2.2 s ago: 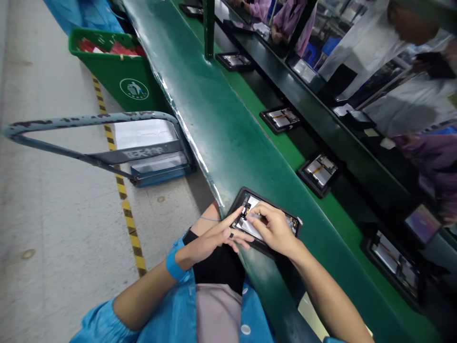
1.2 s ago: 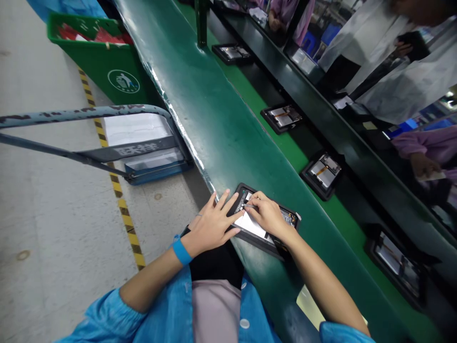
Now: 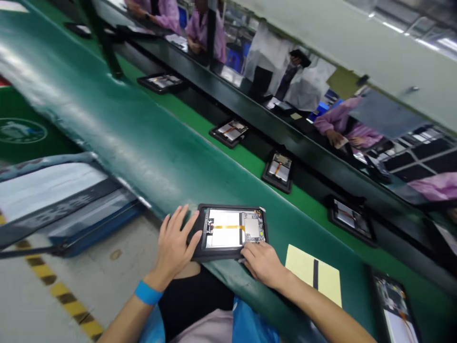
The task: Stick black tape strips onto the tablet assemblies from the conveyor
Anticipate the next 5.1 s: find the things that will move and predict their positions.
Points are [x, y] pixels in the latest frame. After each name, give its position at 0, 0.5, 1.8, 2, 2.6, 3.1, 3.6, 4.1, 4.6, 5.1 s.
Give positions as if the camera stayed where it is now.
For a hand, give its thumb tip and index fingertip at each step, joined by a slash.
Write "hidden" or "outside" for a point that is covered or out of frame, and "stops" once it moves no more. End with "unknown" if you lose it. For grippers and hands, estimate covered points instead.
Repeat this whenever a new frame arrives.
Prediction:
open tablet assembly in black frame: [230, 232] [291, 224] [365, 222] stops
open tablet assembly in black frame: [278, 170] [278, 170] [285, 179] [271, 191] [245, 209] [241, 235] stops
small gray pick tool: [262, 242] [292, 256] [285, 197] [263, 208] [261, 226] hidden hidden hidden hidden hidden
left hand: [196, 231]/[198, 211] [200, 224]/[202, 205] [207, 222]/[212, 207] [206, 222]/[211, 208] [202, 220]/[203, 212] [207, 226]/[208, 223] [216, 225]/[215, 222] [215, 227]/[214, 225] [220, 224]/[218, 219] [211, 245]/[218, 231]
right hand: [243, 258]/[244, 257] [295, 254]/[291, 253] [285, 198]/[286, 197] [261, 209]/[262, 204] [259, 226]/[258, 221] [237, 268]/[239, 260] [226, 240]/[226, 226] [226, 240]/[224, 229] stops

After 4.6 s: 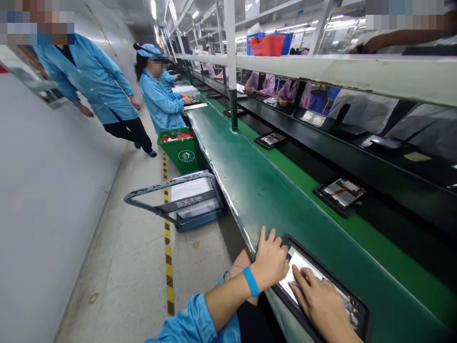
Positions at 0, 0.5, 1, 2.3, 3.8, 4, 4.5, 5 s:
small gray pick tool: hidden hidden hidden [338, 294] [314, 266] [309, 265] [307, 267] [299, 271]
left hand: [289, 259]/[286, 253] [278, 276]/[286, 266] [280, 277]/[290, 264] [299, 301]/[304, 285] [304, 302]/[311, 288] [286, 270]/[290, 264] [285, 257]/[287, 261] [282, 257]/[285, 261]
right hand: [295, 283]/[292, 268] [292, 283]/[291, 268] [290, 284]/[290, 266] [324, 293]/[328, 291] [300, 272]/[308, 274] [299, 273]/[300, 265] [295, 273]/[294, 262] [293, 268]/[291, 270]

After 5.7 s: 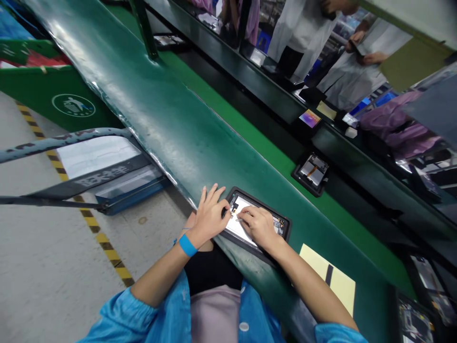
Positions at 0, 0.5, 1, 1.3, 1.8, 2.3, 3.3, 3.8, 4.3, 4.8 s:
left hand: [226, 210]/[228, 211] [230, 225]/[236, 215] [231, 227]/[237, 213] [231, 227]/[237, 213] [231, 228]/[236, 214] [229, 227]/[234, 215] [233, 222]/[237, 219] [232, 218]/[235, 222] [229, 214]/[231, 220] [224, 212]/[227, 215]

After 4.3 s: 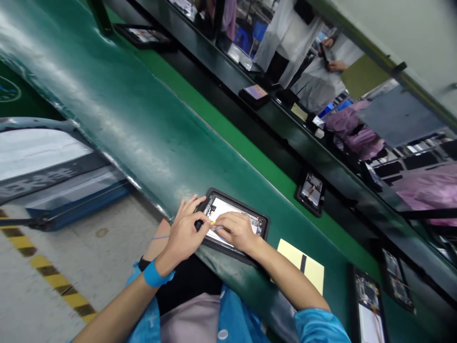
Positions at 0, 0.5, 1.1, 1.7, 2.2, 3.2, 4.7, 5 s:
left hand: [206, 219]/[208, 225] [199, 217]/[204, 220] [201, 221]/[205, 222] [205, 228]/[214, 219] [208, 231]/[215, 218] stops
right hand: [212, 228]/[212, 228] [218, 223]/[213, 224] [219, 221]/[216, 223] [218, 222]/[214, 223] [218, 221]/[213, 222] [217, 234]/[214, 222] [214, 213]/[219, 216] [216, 212]/[220, 214]

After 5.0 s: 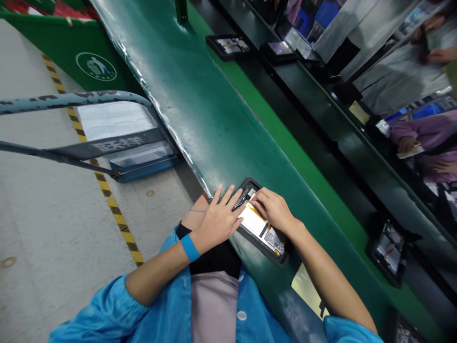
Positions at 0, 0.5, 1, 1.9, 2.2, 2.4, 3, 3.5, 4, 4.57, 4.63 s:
small gray pick tool: hidden hidden [238, 212] [240, 215] [242, 216] [242, 218] [255, 204] [252, 200] [265, 195] [327, 240] [330, 244]
left hand: [242, 218]/[246, 205] [237, 216]/[244, 197] [222, 205]/[235, 186] [232, 212]/[243, 189] [233, 211]/[242, 190] [234, 210]/[242, 188] [231, 207]/[237, 199] [238, 219]/[244, 208] [240, 222]/[248, 204] [239, 238]/[253, 217] [240, 236]/[254, 218]
right hand: [251, 201]/[253, 204] [252, 201]/[254, 203] [238, 213]/[232, 211] [239, 214]/[235, 212] [239, 215]/[237, 214] [242, 218]/[239, 218] [248, 204]/[249, 208] [248, 202]/[249, 204] [258, 196]/[257, 195] [319, 233]/[316, 235] [322, 237]/[319, 240]

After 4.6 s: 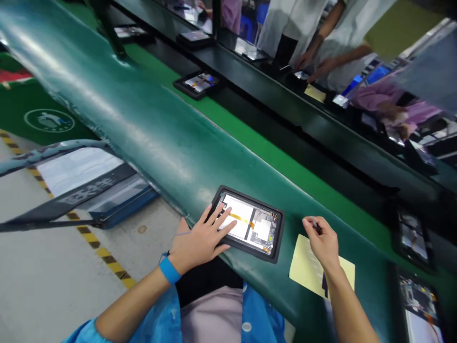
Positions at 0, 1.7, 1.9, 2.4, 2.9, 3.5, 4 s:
open tablet assembly in black frame: [245, 223] [270, 151] [270, 151] [270, 151] [270, 149] [286, 148] [286, 148]
open tablet assembly in black frame: [413, 237] [375, 210] [349, 199] [268, 228] [232, 254] [251, 232] [248, 229]
small gray pick tool: [315, 226] hidden hidden [239, 224] [260, 213] [278, 202] hidden
left hand: [229, 246]/[238, 223] outside [286, 259]/[292, 231] [242, 232]/[239, 216] [206, 211]/[206, 201] [218, 197]/[220, 195] [224, 208]/[222, 209]
right hand: [306, 221]/[305, 225] [341, 206]/[343, 208] [321, 203]/[322, 202] [232, 229]/[232, 209] [282, 171]/[282, 163] [274, 200]/[270, 200] [234, 225]/[234, 209]

